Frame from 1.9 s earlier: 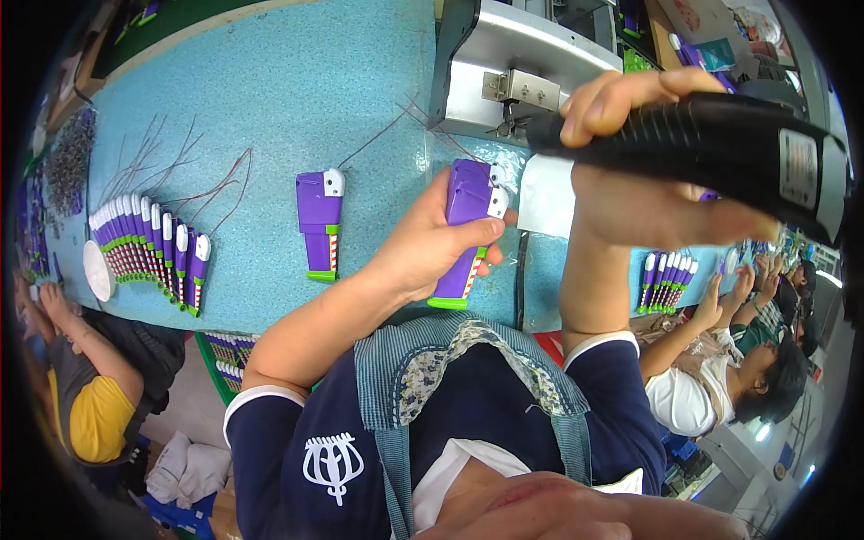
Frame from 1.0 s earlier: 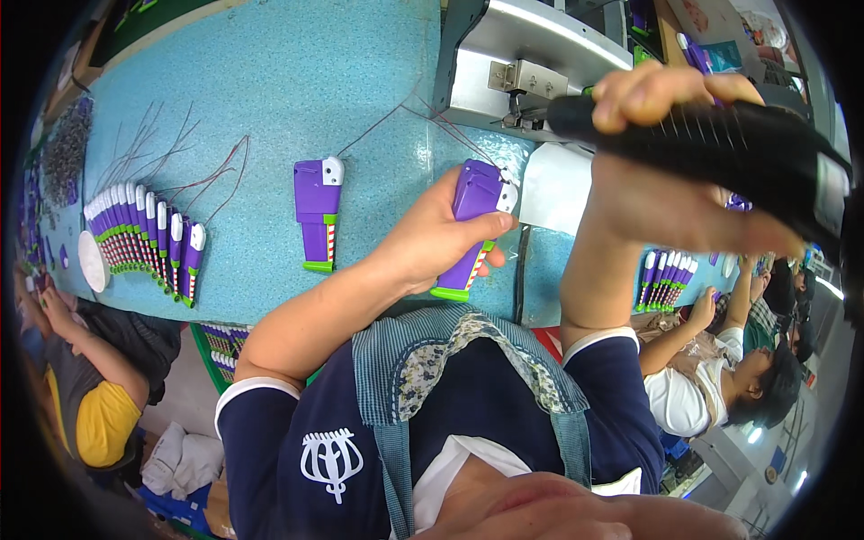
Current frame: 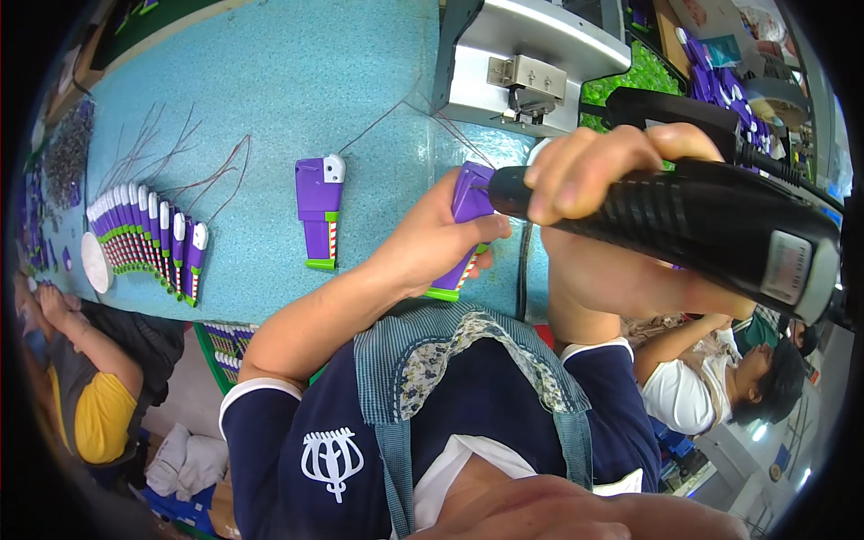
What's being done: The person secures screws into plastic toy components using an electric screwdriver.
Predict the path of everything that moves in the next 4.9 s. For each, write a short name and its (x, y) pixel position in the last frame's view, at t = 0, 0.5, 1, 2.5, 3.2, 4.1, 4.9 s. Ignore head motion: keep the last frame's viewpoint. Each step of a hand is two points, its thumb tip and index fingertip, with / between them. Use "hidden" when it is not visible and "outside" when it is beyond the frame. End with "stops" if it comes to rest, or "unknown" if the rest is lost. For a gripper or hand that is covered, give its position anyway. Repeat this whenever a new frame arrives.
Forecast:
black electric screwdriver: (682, 223) (688, 224) (661, 211) (529, 168) (711, 128) (723, 147) (667, 209)
bunch of purple toy parts: (464, 231) (378, 128) (409, 34) stops
bunch of purple toy parts: (190, 261) (190, 261) (190, 261) (366, 272) (457, 219) (467, 216) (460, 211)
left hand: (501, 221)/(492, 194) (373, 65)/(405, 98) (328, 95)/(300, 67) (386, 293)/(389, 213) (494, 198)/(480, 166) (502, 193)/(488, 172) (494, 202)/(481, 166)
right hand: (747, 327)/(672, 114) (740, 302)/(699, 149) (736, 280)/(678, 138) (474, 249)/(491, 138) (761, 227)/(686, 46) (767, 249)/(695, 47) (732, 309)/(648, 122)

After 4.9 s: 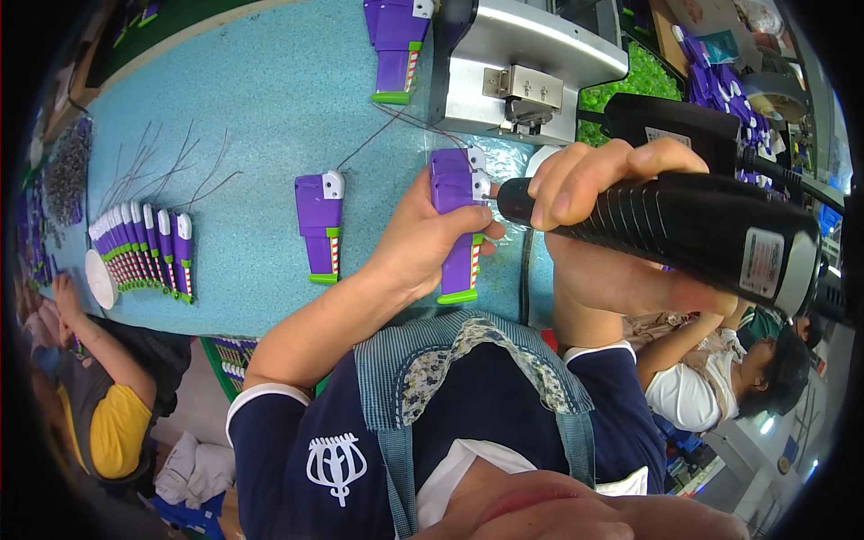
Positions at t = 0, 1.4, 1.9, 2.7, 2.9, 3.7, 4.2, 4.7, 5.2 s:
black electric screwdriver: (668, 227) (713, 140) (671, 234) (579, 197) (580, 182) (612, 170) (606, 174) (618, 169) (669, 171)
bunch of purple toy parts: (458, 225) (482, 242) (477, 243) (453, 283) (454, 272) (349, 54) stops
purple toy part with wire: (320, 225) (320, 225) (320, 225) (320, 225) (320, 225) (320, 225) (320, 225) (320, 225) (313, 186)
bunch of purple toy parts: (175, 254) (175, 254) (175, 254) (175, 254) (175, 254) (189, 241) (243, 238) (253, 246) (316, 248)
left hand: (492, 215)/(478, 177) (518, 228)/(504, 204) (515, 227)/(502, 201) (427, 261)/(487, 250) (422, 254)/(484, 238) (217, 218)/(189, 205) (253, 208)/(207, 201) (290, 226)/(253, 203) (340, 235)/(287, 205)
right hand: (733, 325)/(649, 138) (767, 261)/(697, 60) (731, 328)/(630, 133) (489, 262)/(532, 142) (477, 252)/(524, 138) (573, 184)/(583, 87) (541, 190)/(562, 94) (554, 186)/(571, 89) (673, 214)/(631, 71)

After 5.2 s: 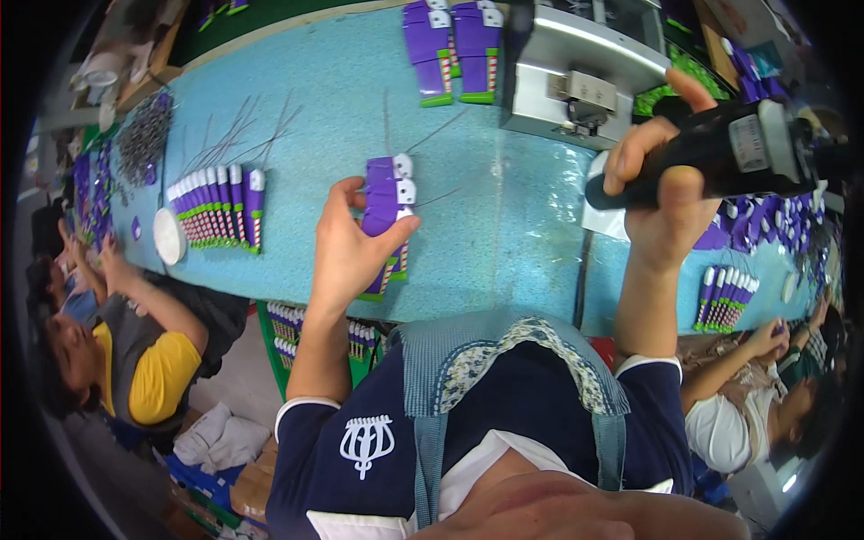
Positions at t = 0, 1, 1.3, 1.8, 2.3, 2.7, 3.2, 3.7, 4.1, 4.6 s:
black electric screwdriver: (702, 159) (712, 228) (703, 219) (727, 143) (723, 217) (703, 223) (727, 131) (703, 228) (733, 181) (706, 190)
purple toy part with wire: (389, 173) (521, 174) (521, 169) (527, 162) (523, 159) (520, 157) hidden hidden hidden hidden
bunch of purple toy parts: (386, 229) (511, 242) (512, 235) (519, 230) (520, 230) (519, 228) (517, 222) (518, 219) (521, 222) (532, 240)
left hand: (409, 221)/(363, 190) (555, 238)/(545, 193) (556, 229)/(548, 191) (562, 229)/(550, 191) (556, 234)/(544, 184) (556, 228)/(540, 177) (556, 212)/(542, 187) (556, 223)/(538, 179) (557, 229)/(540, 179) (569, 255)/(561, 196)
right hand: (701, 190)/(667, 72) (748, 355)/(692, 141) (743, 332)/(682, 135) (805, 272)/(733, 68) (787, 328)/(711, 124) (748, 336)/(684, 144) (812, 254)/(713, 58) (763, 349)/(695, 156) (814, 309)/(743, 87) (782, 308)/(691, 97)

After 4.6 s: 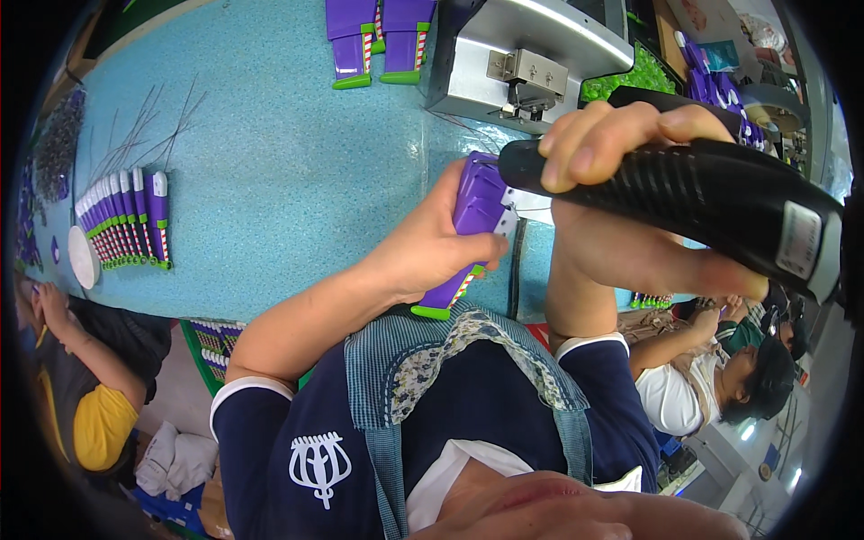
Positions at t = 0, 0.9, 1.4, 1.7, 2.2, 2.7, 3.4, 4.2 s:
black electric screwdriver: (682, 196) (701, 179) (678, 216) (674, 221) (716, 160) (679, 235) (724, 274) (599, 151)
bunch of purple toy parts: (470, 235) (468, 229) (471, 235) (471, 238) (480, 227) (475, 220) (448, 211) (426, 241)
left hand: (509, 247)/(496, 182) (509, 232)/(492, 176) (512, 235)/(492, 177) (516, 240)/(497, 181) (524, 219)/(503, 174) (517, 209)/(495, 172) (479, 192)/(477, 173) (377, 229)/(465, 220)
right hand: (747, 310)/(685, 102) (763, 292)/(707, 98) (723, 330)/(664, 116) (738, 337)/(676, 113) (782, 287)/(738, 70) (748, 355)/(704, 129) (762, 395)/(796, 223) (504, 175)/(547, 111)

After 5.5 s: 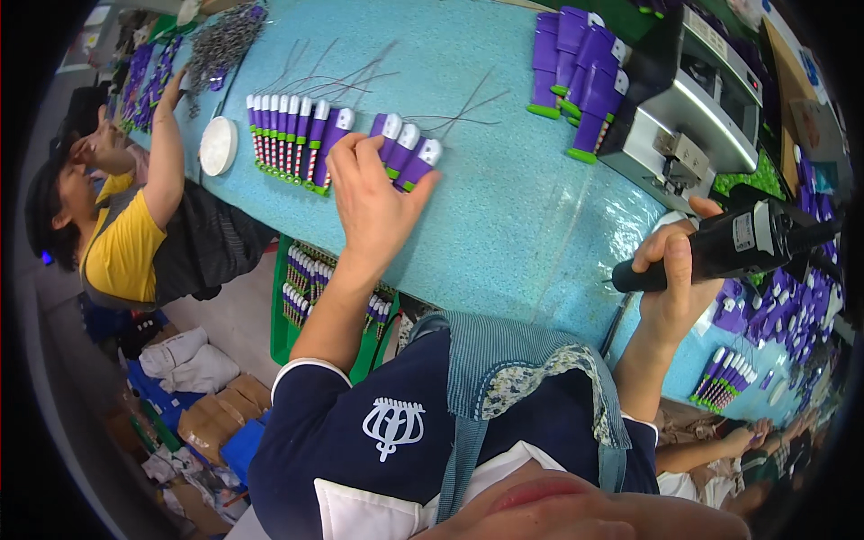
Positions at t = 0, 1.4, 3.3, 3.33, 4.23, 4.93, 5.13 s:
black electric screwdriver: (709, 251) (741, 262) (769, 294) (764, 299) (786, 231) (751, 300) (784, 269)
bunch of purple toy parts: (400, 155) (471, 207) (602, 246) stops
left hand: (425, 173)/(377, 138) (464, 224)/(449, 184) (624, 268)/(622, 219) (624, 268)/(622, 219) (629, 250)/(619, 222) (625, 258)/(614, 213) (624, 265)/(617, 219)
right hand: (675, 233)/(692, 195) (713, 252)/(724, 205) (793, 407)/(793, 222) (787, 415)/(790, 228) (818, 358)/(804, 176) (764, 418)/(756, 240) (818, 390)/(821, 201)

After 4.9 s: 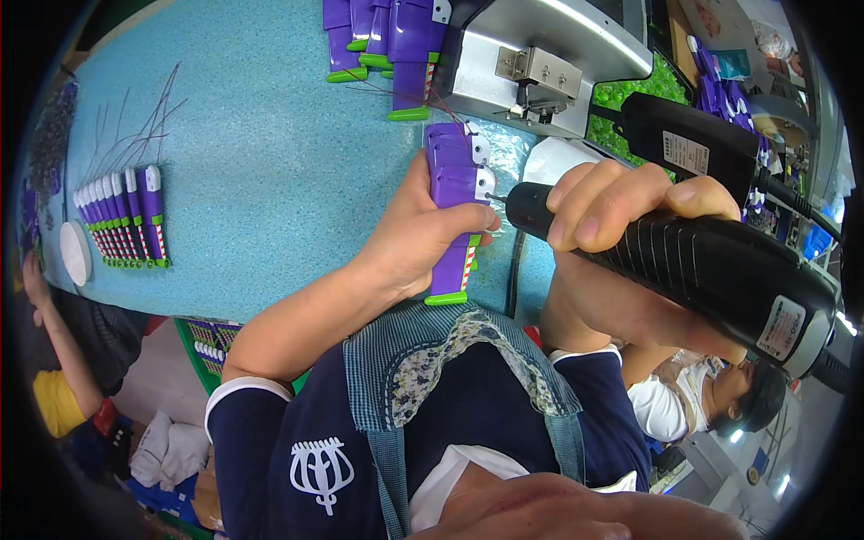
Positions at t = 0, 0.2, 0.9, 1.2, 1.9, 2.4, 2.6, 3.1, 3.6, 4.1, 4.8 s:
black electric screwdriver: (682, 263) (722, 204) (675, 227) (694, 197) (683, 236) (730, 180) (722, 159) (682, 261) (730, 287) (593, 186) (623, 193)
bunch of purple toy parts: (456, 213) (456, 219) (467, 243) (468, 240) (470, 238) (478, 230) (471, 224) (472, 226) (439, 216) (447, 258) (296, 22)
left hand: (496, 212)/(470, 160) (497, 220)/(476, 166) (507, 257)/(494, 179) (507, 256)/(493, 183) (512, 241)/(495, 179) (525, 222)/(501, 184) (517, 208)/(489, 181) (515, 211)/(491, 177) (464, 184)/(483, 174) (384, 253)/(487, 237) outside/(253, 0)
right hand: (723, 389)/(683, 190) (788, 336)/(781, 123) (735, 340)/(682, 130) (758, 328)/(718, 101) (721, 348)/(686, 147) (782, 308)/(775, 95) (769, 278)/(734, 90) (725, 379)/(697, 164) (768, 400)/(814, 238) (494, 227)/(547, 138) (599, 202)/(591, 121)

